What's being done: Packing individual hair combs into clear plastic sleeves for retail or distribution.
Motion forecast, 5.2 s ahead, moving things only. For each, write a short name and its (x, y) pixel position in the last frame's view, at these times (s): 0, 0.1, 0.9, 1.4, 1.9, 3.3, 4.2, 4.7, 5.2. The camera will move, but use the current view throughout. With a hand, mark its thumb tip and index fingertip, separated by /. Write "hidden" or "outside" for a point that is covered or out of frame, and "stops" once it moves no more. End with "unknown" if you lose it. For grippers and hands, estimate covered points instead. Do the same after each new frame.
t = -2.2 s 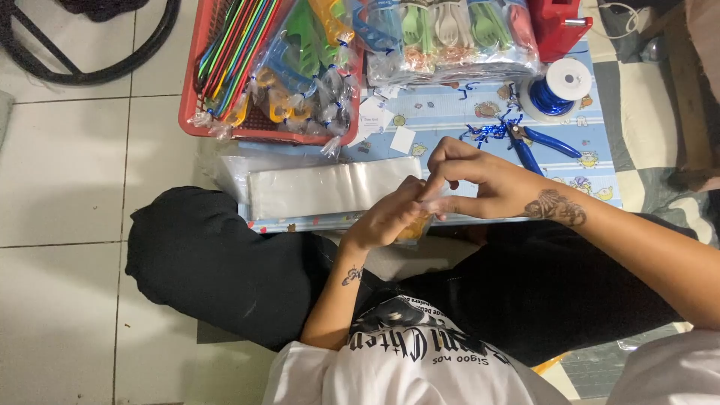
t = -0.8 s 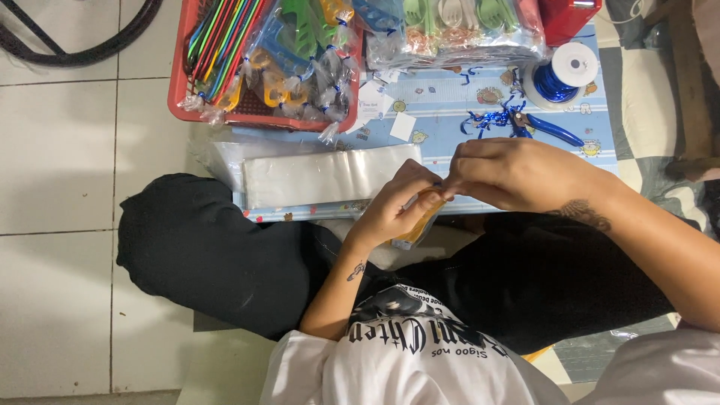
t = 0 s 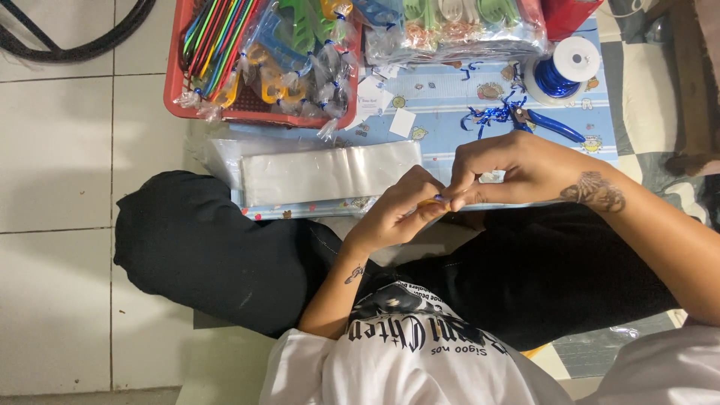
orange comb in clear plastic sleeve: (428, 209) (429, 207) (416, 234) (408, 250) (411, 246) (414, 249) (414, 258) (416, 245) (420, 238)
blue twist tie: (440, 199) (441, 197) (437, 193) (445, 206) (446, 197) (444, 196) (436, 198) (435, 191) (438, 175)
left hand: (440, 208)/(440, 211) (442, 207)/(443, 204) (441, 201)/(439, 203) (438, 214)/(449, 221) (440, 211)/(449, 216) (435, 209)/(451, 195) (427, 206)/(439, 210) (431, 201)/(438, 207) (433, 186)/(441, 182)
right hand: (457, 210)/(453, 207) (451, 207)/(456, 202) (447, 199)/(447, 192) (462, 218)/(457, 191) (484, 201)/(459, 191) (462, 207)/(458, 208) (438, 232)/(451, 210) (453, 212)/(448, 200) (450, 189)/(432, 175)

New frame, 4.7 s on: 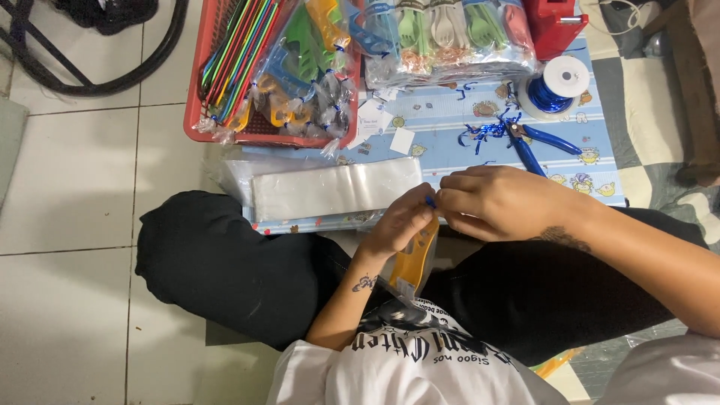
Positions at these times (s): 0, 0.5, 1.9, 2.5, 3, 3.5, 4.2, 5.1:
orange comb in clear plastic sleeve: (414, 253) (417, 245) (352, 238) (420, 236) (411, 270) (407, 269) (409, 264) (412, 261)
blue twist tie: (431, 201) (432, 186) (444, 213) (441, 222) hidden hidden hidden (438, 210)
left hand: (428, 211)/(435, 217) (428, 196)/(436, 192) (427, 219)/(443, 226) (439, 234)/(440, 226) (424, 225)/(432, 227) (429, 215)/(440, 217) (425, 211)/(427, 214) (427, 215)/(435, 212)
right hand: (448, 220)/(443, 210) (444, 198)/(427, 185) (442, 206)/(450, 215) (453, 232)/(460, 223) (452, 231)/(451, 231) (466, 221)/(438, 211) (466, 204)/(439, 201) (453, 217)/(441, 198)

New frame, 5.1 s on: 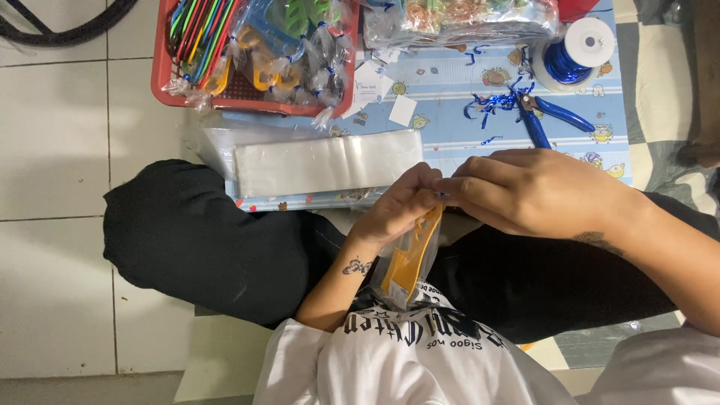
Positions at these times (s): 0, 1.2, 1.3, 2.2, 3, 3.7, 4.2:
left hand: (429, 199)/(437, 196) (427, 197)/(427, 199) (430, 196)/(432, 197) (435, 199)/(429, 205) (444, 214)/(440, 215) (443, 191)/(455, 214) (451, 215)/(467, 208)
right hand: (459, 205)/(447, 183) (461, 196)/(442, 182) (461, 198)/(448, 184) (456, 196)/(454, 179) (468, 206)/(453, 192) (486, 194)/(464, 187) (456, 206)/(455, 178)

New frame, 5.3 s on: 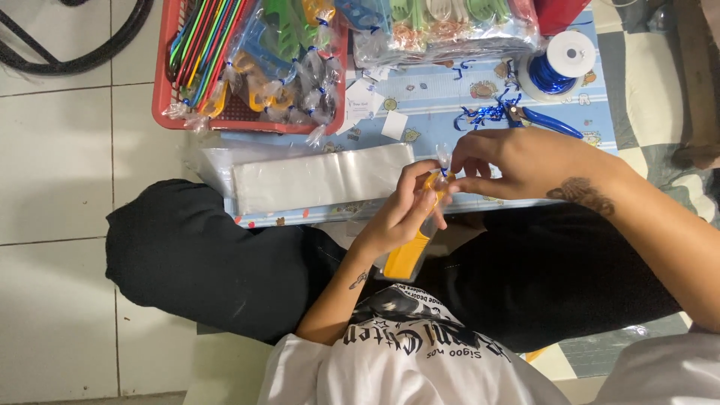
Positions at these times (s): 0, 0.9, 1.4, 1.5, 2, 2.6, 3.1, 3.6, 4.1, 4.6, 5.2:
orange comb in clear plastic sleeve: (413, 234) (427, 242) (419, 215) (419, 214) (422, 211) (419, 214) (417, 218) (421, 210) (425, 206) (426, 207) (457, 181)
blue twist tie: (443, 172) (436, 178) (440, 175) (437, 177) (445, 184) (443, 181) (440, 186) (436, 186) (434, 185) (433, 188) (508, 123)
left hand: (432, 195)/(442, 170) (432, 209)/(438, 183) (424, 196)/(439, 176) (419, 192)/(434, 174) (422, 194)/(436, 187) (423, 196)/(437, 189) (423, 198)/(434, 198) (417, 198)/(431, 197) (418, 193)/(430, 204) (417, 195)/(421, 209) (435, 217)/(435, 176)
right hand: (460, 190)/(455, 171) (439, 183)/(468, 179) (445, 186)/(464, 179) (444, 185)/(460, 177) (463, 184)/(458, 181) (457, 176)/(470, 176) (464, 179)/(419, 169) (462, 180)/(430, 164) (451, 186)/(446, 172) (454, 182)/(447, 178) (518, 117)/(529, 97)

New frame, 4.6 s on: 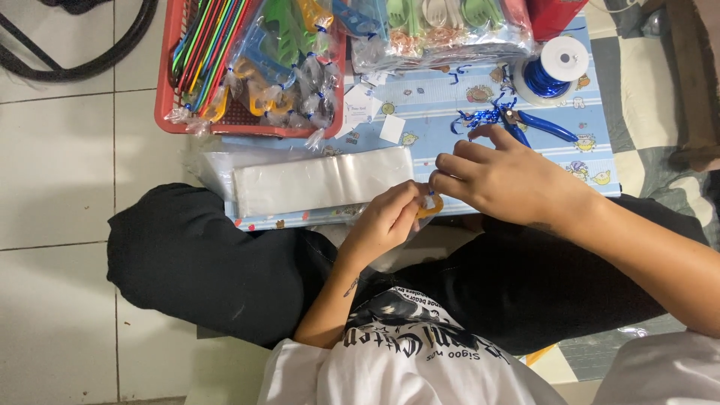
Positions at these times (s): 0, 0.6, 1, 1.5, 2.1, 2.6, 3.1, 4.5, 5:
orange comb in clear plastic sleeve: (424, 209) (454, 183) (467, 172) (465, 173) (306, 5) (309, 24) (293, 36) (319, 68) (323, 44)
blue twist tie: (431, 190) (503, 126) (549, 98) (558, 105) hidden hidden hidden hidden hidden
left hand: (415, 198)/(420, 212) (433, 218)/(433, 179) (418, 219)/(422, 190) (404, 210)/(415, 192) (272, 16)/(274, 12) (235, 30)/outside (296, 43)/(296, 5) (126, 38)/(187, 14) outside
right hand: (451, 184)/(444, 181) (513, 120)/(523, 100) (565, 94)/(584, 62) (569, 84)/(562, 58) (531, 147)/(514, 112) (523, 161)/(503, 128) (517, 165)/(493, 133) (513, 163)/(490, 140) (514, 165)/(492, 143)

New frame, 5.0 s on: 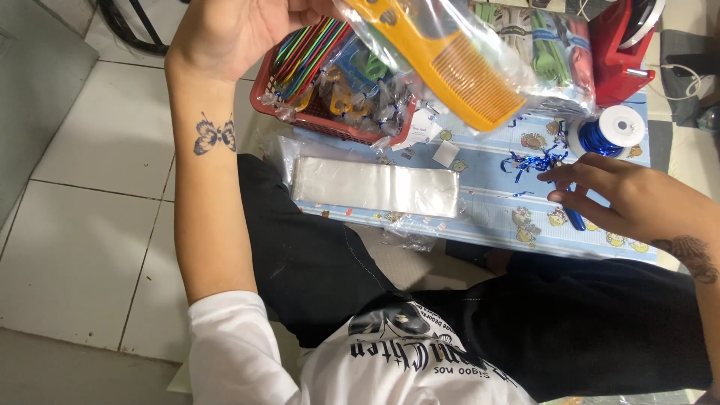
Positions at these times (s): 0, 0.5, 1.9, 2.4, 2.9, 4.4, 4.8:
orange comb in clear plastic sleeve: (441, 58) (486, 20) (379, 24) hidden hidden (369, 55) (369, 55)
left hand: outside outside (272, 69)/(295, 63) unknown
right hand: (565, 205)/(547, 180) (563, 204)/(546, 180) (560, 203)/(542, 181) (560, 204)/(542, 182) (561, 205)/(544, 184) (479, 234)/(448, 207) (481, 224)/(454, 193)

